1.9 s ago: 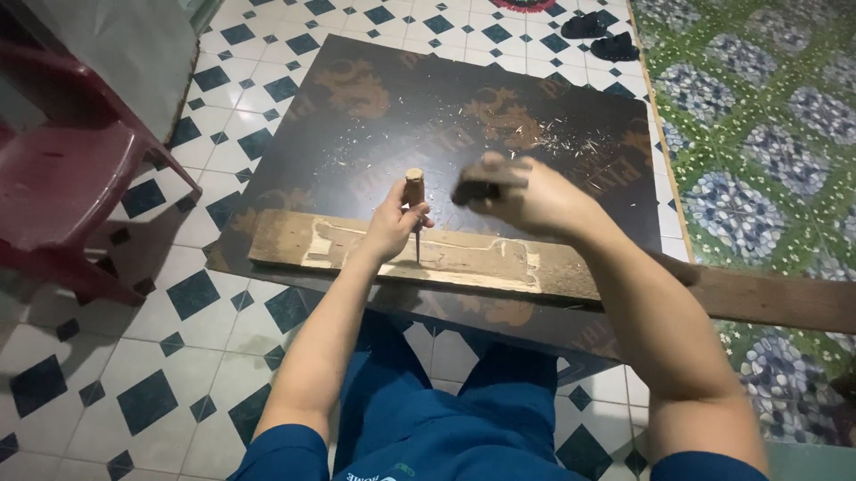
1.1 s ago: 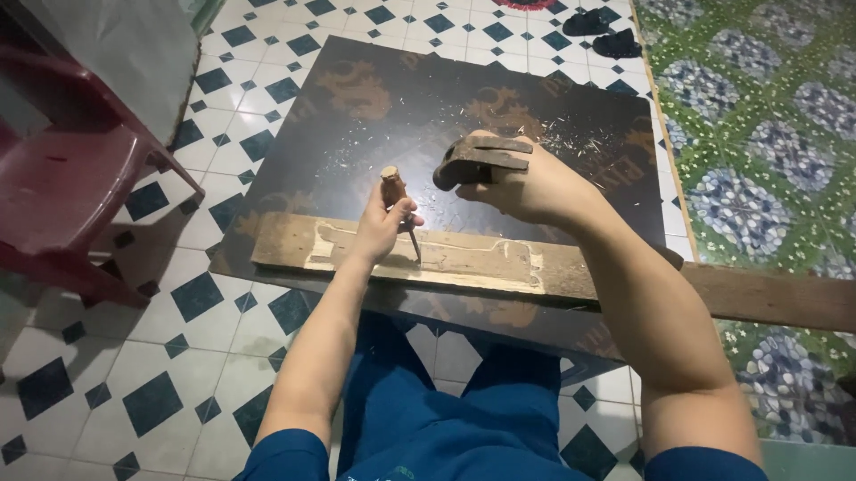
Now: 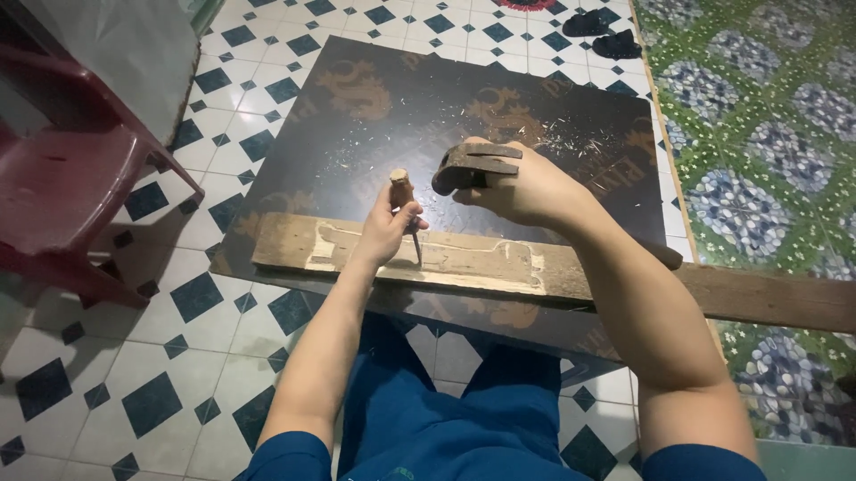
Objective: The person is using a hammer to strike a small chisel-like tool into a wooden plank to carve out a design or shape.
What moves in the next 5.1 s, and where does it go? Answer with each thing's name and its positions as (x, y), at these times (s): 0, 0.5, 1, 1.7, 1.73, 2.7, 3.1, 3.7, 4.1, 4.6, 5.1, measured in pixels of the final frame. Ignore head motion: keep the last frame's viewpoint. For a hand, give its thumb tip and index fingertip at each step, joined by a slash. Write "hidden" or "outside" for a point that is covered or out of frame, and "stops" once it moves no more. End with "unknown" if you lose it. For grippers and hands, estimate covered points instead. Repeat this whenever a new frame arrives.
wooden-handled chisel: (407, 208) (426, 222) (431, 231) (355, 219) (358, 220) (405, 223) (417, 223) (431, 230) (370, 222) (395, 222) (403, 205)
claw hammer: (484, 168) (477, 143) (469, 189) (542, 288) (545, 290) (563, 308) (549, 263) (471, 181) (534, 272) (566, 311) (548, 282)
left hand: (415, 202)/(411, 189) (440, 219)/(432, 207) (442, 231)/(437, 222) (334, 199)/(336, 197) (344, 202)/(344, 198) (414, 215)/(414, 204) (433, 223)/(427, 214) (450, 237)/(444, 221) (332, 212)/(365, 209) (377, 211)/(405, 217) (390, 183)/(411, 195)
right hand: (453, 193)/(457, 173) (443, 156)/(449, 146) (454, 212)/(451, 201) (514, 300)/(530, 326) (518, 301)/(534, 327) (543, 314)/(546, 340) (524, 256)/(533, 258) (430, 187)/(432, 180) (493, 283)/(505, 274) (541, 320)/(561, 344) (517, 290)/(527, 271)

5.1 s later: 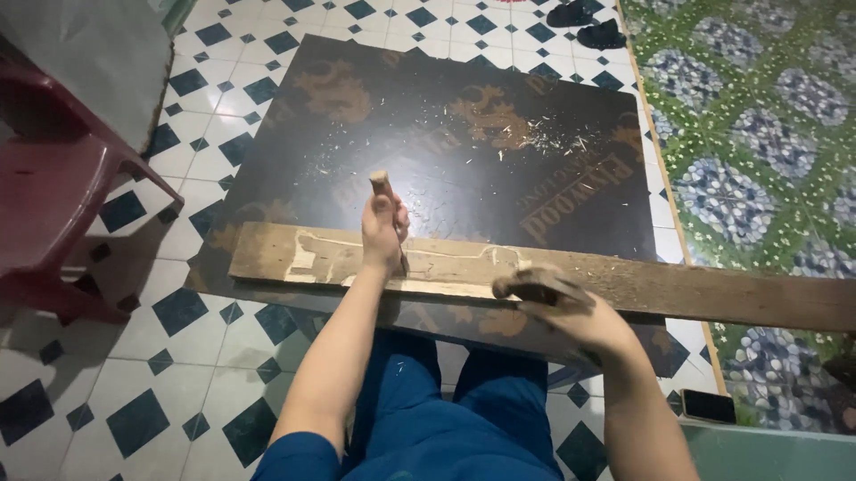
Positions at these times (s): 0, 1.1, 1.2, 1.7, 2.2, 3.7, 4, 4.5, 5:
wooden-handled chisel: (389, 212) (341, 215) (325, 208) (370, 228) (380, 221) (401, 232) (390, 224) (355, 225) (395, 196)
claw hammer: (540, 290) (504, 198) (535, 230) (556, 256) (559, 261) (430, 168) (457, 205) (535, 245) (536, 249)
left hand: (375, 192)/(398, 201) (314, 188)/(332, 199) (288, 182)/(313, 197) (355, 200)/(372, 206) (365, 196)/(380, 204) (422, 225)/(412, 234) (400, 217)/(404, 219) (318, 211)/(349, 211) (399, 192)/(401, 183)
right hand: (509, 300)/(518, 278) (482, 221)/(493, 213) (500, 243)/(526, 256) (530, 258)/(537, 293) (533, 263)/(536, 296) (420, 194)/(409, 182) (437, 228)/(439, 212) (516, 246)/(520, 265) (516, 253)/(522, 261)

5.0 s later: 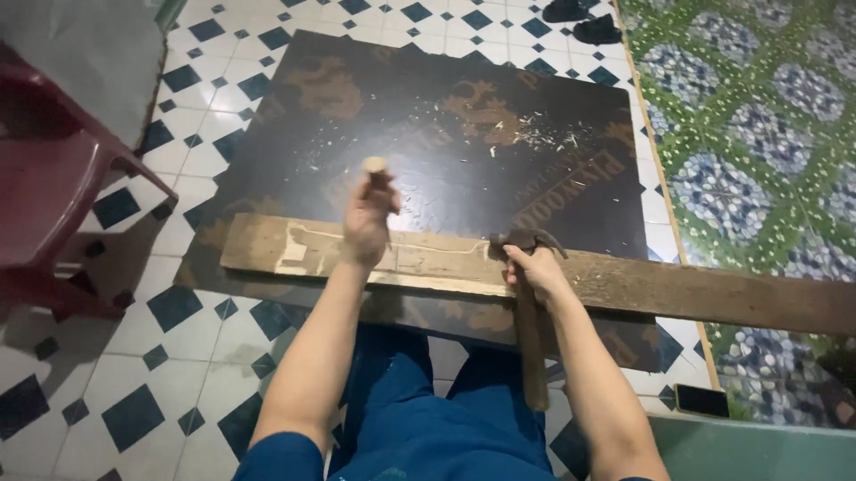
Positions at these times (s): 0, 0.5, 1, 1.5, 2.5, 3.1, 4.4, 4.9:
wooden-handled chisel: (379, 190) (405, 214) (409, 213) (414, 210) (343, 204) (379, 213) (386, 204) (356, 202)
claw hammer: (524, 244) (502, 210) (490, 184) (477, 156) (506, 227) (501, 232) (450, 187) (524, 272)
left hand: (382, 186)/(385, 177) (398, 193)/(420, 200) (406, 197)/(427, 205) (409, 201)/(429, 207) (298, 191)/(339, 186) (354, 197)/(390, 206) (407, 187)/(402, 202) (334, 176)/(353, 182)
right hand: (504, 248)/(510, 257) (471, 230)/(483, 229) (459, 207)/(471, 205) (443, 179)/(450, 153) (481, 245)/(494, 249) (477, 249)/(493, 258) (435, 201)/(440, 186) (501, 279)/(512, 319)

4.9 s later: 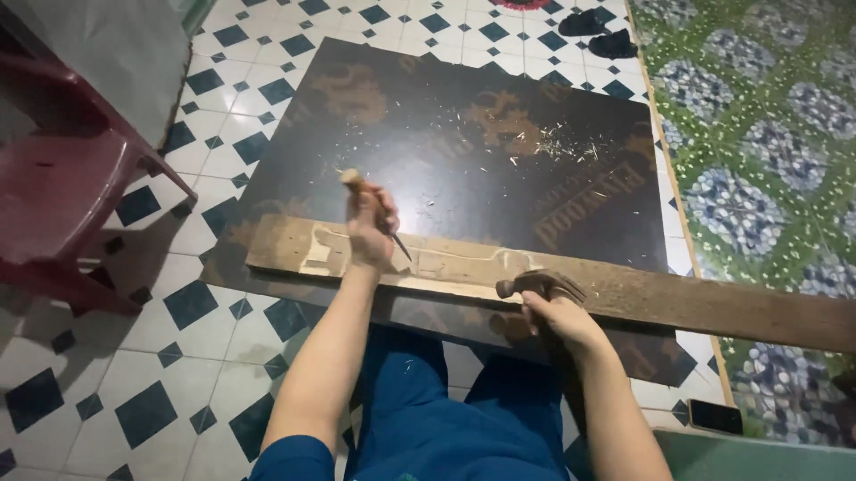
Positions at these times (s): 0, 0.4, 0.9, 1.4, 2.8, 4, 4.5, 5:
wooden-handled chisel: (376, 211) (383, 220) (380, 247) (387, 260) (341, 254) (397, 260) (379, 249) (363, 239)
claw hammer: (539, 286) (542, 285) (534, 296) (539, 310) (515, 297) (508, 270) (419, 262) (514, 270)
left hand: (356, 185)/(374, 192) (409, 203)/(386, 202) (396, 229)/(385, 237) (402, 252)/(399, 250) (300, 243)/(316, 246) (404, 265)/(409, 250) (422, 249)/(418, 239) (350, 225)/(363, 232)
right hand: (516, 291)/(526, 332) (532, 293)/(526, 302) (518, 304)/(513, 309) (514, 306)/(510, 324) (486, 317)/(497, 304) (465, 292)/(473, 212) (401, 270)/(398, 233) (484, 277)/(488, 257)

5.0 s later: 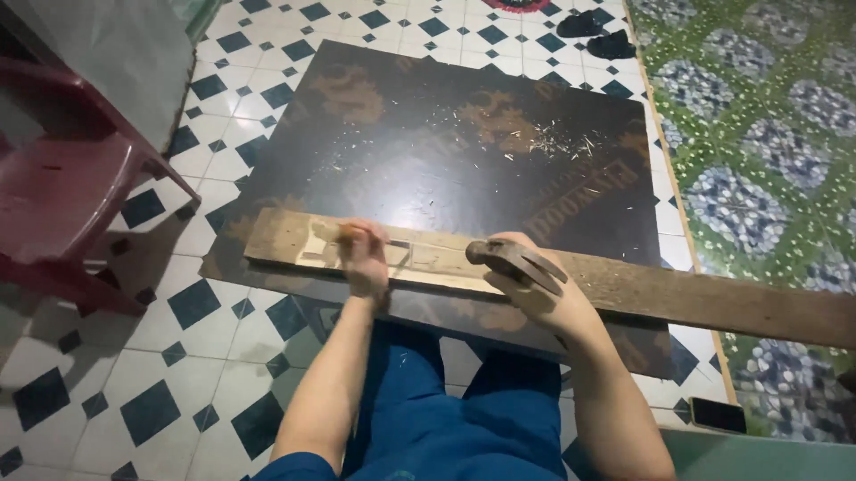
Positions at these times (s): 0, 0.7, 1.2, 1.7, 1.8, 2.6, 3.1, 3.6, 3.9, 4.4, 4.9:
wooden-handled chisel: (365, 238) (408, 262) (385, 252) (363, 242) (361, 248) (383, 267) (400, 264) (385, 245) (376, 234) (361, 215) (391, 246)
claw hammer: (514, 265) (490, 273) (445, 266) (547, 299) (556, 301) (540, 287) (476, 270) (423, 271) (422, 278) (552, 290) (566, 326)
left hand: (352, 224)/(365, 231) (432, 256)/(429, 252) (432, 244)/(428, 259) (374, 233)/(366, 222) (378, 243)/(366, 233) (405, 265)/(394, 261) (419, 256)/(412, 257) (428, 266)/(417, 256) (436, 259)/(423, 250) (371, 210)/(370, 215) (401, 250)/(392, 250)
right hand: (484, 272)/(487, 253) (449, 298)/(456, 231) (428, 285)/(426, 228) (515, 315)/(518, 303) (524, 313)/(534, 295) (505, 292)/(513, 268) (439, 293)/(435, 225) (430, 280)/(395, 233) (402, 292)/(392, 245) (518, 292)/(525, 282) (545, 337)/(548, 311)

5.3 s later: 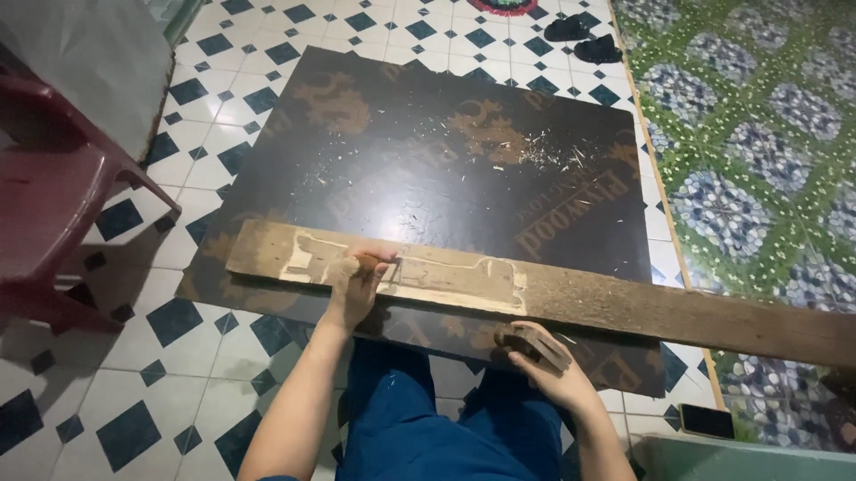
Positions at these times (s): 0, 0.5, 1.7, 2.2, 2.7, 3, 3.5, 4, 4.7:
wooden-handled chisel: (369, 263) (372, 266) hidden (330, 244) (392, 242) (393, 251) (387, 253) (349, 262) (375, 258)
claw hammer: (534, 346) (523, 345) (400, 271) (513, 234) (513, 256) (518, 259) (526, 266) (517, 264) (514, 264)
left hand: (391, 263)/(380, 273) (393, 266)/(389, 262) (408, 257)/(400, 249) (335, 236)/(334, 242) (402, 248)/(391, 245) (401, 258)/(391, 257) (403, 254)/(394, 251) (359, 257)/(343, 252) (398, 253)/(391, 259)
right hand: (508, 358)/(511, 328) (502, 359)/(501, 330) (393, 284)/(378, 231) (487, 257)/(494, 242) (485, 263)/(501, 250) (497, 266)/(510, 267) (504, 270)/(521, 306) (498, 270)/(516, 304) (500, 271)/(508, 259)

